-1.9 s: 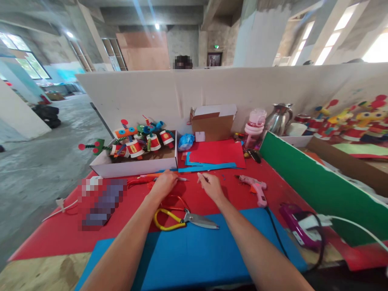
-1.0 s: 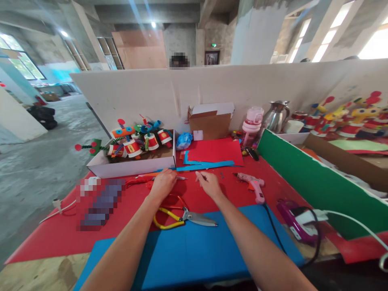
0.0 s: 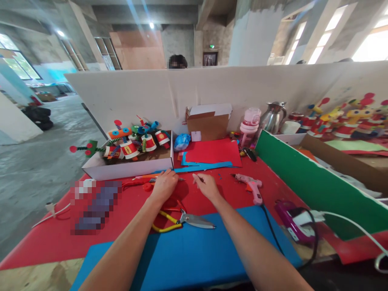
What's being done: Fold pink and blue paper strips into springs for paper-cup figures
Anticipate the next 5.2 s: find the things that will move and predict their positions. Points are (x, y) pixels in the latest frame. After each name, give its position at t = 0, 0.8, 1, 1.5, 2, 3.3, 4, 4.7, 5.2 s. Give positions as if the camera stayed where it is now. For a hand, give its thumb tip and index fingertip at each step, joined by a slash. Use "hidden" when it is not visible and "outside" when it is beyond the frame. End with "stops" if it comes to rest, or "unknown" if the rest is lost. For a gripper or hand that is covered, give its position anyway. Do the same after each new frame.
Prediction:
left hand: (176, 179)/(175, 182) (171, 177)/(171, 180) (171, 177)/(171, 180) (170, 178)/(171, 181) (181, 176)/(182, 178) (169, 176)/(171, 180) (172, 178)/(174, 180) stops
right hand: (193, 174)/(194, 185) (193, 173)/(194, 184) (193, 174)/(194, 185) (193, 174)/(194, 185) (187, 181)/(186, 182) (221, 177)/(220, 174) (215, 179)/(212, 179) (215, 176)/(213, 177) (212, 175)/(211, 176)

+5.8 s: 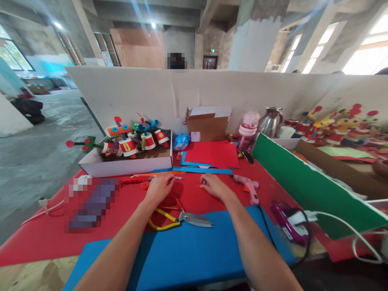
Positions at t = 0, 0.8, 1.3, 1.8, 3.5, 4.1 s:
left hand: (173, 178)/(175, 182) (173, 178)/(175, 182) (174, 178)/(176, 182) (187, 181)/(191, 183) (174, 183)/(177, 181) (170, 173)/(172, 176)
right hand: (201, 185)/(200, 184) (204, 185)/(199, 186) (206, 183)/(204, 185) (202, 186)/(199, 177) (200, 179)/(194, 180) (206, 176)/(202, 171)

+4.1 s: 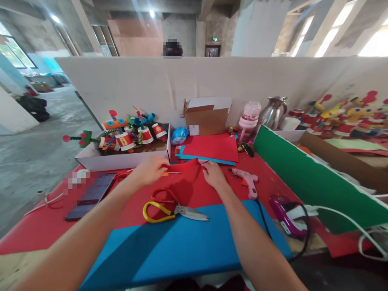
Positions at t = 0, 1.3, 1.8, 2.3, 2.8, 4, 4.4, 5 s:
long blue paper offcut: (209, 160) (211, 161) (213, 148) (206, 151) (203, 152) stops
orange paper strip: hidden hidden hidden (171, 167) (171, 167) (168, 168) (183, 199) (183, 199)
left hand: (166, 167)/(168, 170) (196, 160)/(197, 161) (199, 144)/(198, 147) (181, 145)/(185, 146) (164, 171)/(167, 173) (161, 162)/(163, 164) (165, 168)/(167, 168) (161, 165)/(162, 168)
right hand: (204, 170)/(200, 165) (206, 169)/(200, 166) (202, 171)/(196, 170) (201, 172)/(195, 170) (198, 173)/(190, 172) stops

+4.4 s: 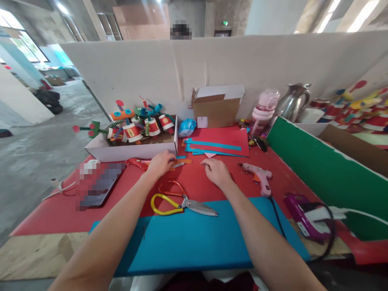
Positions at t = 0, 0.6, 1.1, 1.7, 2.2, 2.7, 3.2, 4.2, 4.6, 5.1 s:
short blue paper strip: (178, 158) (177, 158) (193, 158) (198, 161) (210, 162) (212, 168) (212, 166) (218, 164) (219, 163) (222, 163)
pink paper strip: hidden hidden (183, 180) (183, 180) (182, 180) (191, 160) (191, 160) (187, 154) (187, 154) (195, 151)
pink paper strip: hidden hidden (185, 183) (185, 183) (183, 182) (191, 160) (191, 160) (187, 155) (187, 155) (176, 160)
left hand: (172, 161)/(175, 161) (169, 158)/(169, 161) (191, 159)/(190, 161) (192, 160)/(192, 162) (175, 174)/(177, 178) (182, 160)/(182, 164) (181, 161)/(182, 163) (172, 151)/(172, 149) (171, 152)/(170, 151) (166, 153)/(165, 152)
right hand: (207, 166)/(200, 164) (207, 166)/(199, 164) (197, 160)/(197, 160) (197, 160)/(199, 163) (212, 149)/(213, 157) (198, 159)/(200, 160) (197, 160)/(194, 158) (204, 155)/(205, 159) (206, 155)/(205, 153) (211, 151)/(212, 153)

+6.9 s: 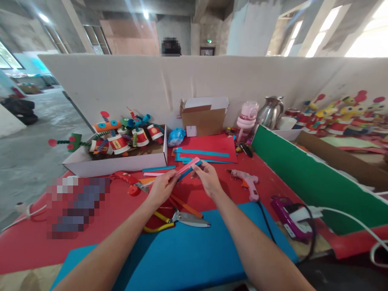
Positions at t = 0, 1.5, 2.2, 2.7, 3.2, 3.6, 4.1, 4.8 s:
short blue paper strip: (189, 171) (177, 164) (182, 164) (183, 166) (183, 166) (189, 171) (198, 170) (196, 168)
pink paper strip: (187, 167) (175, 157) (185, 162) (184, 170) (184, 170) (186, 168) (188, 166) (179, 167)
left hand: (181, 174)/(179, 182) (175, 169)/(172, 176) (176, 170)/(177, 167) (158, 174)/(154, 172) (153, 169)/(153, 170) (184, 171)/(186, 174) (176, 167)/(179, 168) (159, 172)/(160, 175)
right hand: (192, 164)/(192, 166) (248, 151)/(249, 148) (198, 164)/(198, 172) (193, 168)/(194, 176) (193, 169)/(194, 176) (191, 166)/(192, 175) (198, 164)/(201, 165) (195, 165)/(192, 168)

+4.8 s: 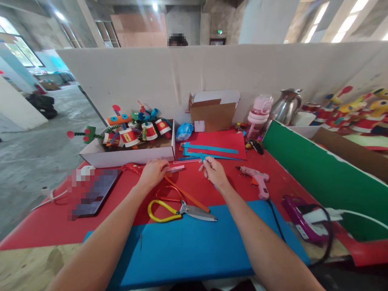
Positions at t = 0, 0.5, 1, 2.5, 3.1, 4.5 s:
short blue paper strip: (204, 163) (202, 163) (209, 169) (221, 159) (221, 158) (191, 176)
pink paper strip: (187, 162) (187, 161) (192, 161) (196, 153) (196, 152) (174, 185)
orange paper strip: (189, 196) (189, 196) (189, 196) (191, 198) (169, 166) (157, 170)
left hand: (167, 166)/(168, 169) (173, 169)/(171, 171) (178, 168)/(183, 168) (187, 194)/(189, 196) (170, 166)/(173, 165) (188, 167)/(186, 173)
right hand: (203, 160)/(200, 163) (201, 163)/(198, 165) (198, 160)/(196, 164) (213, 154)/(212, 156) (212, 155)/(211, 156) (194, 165)/(190, 169)

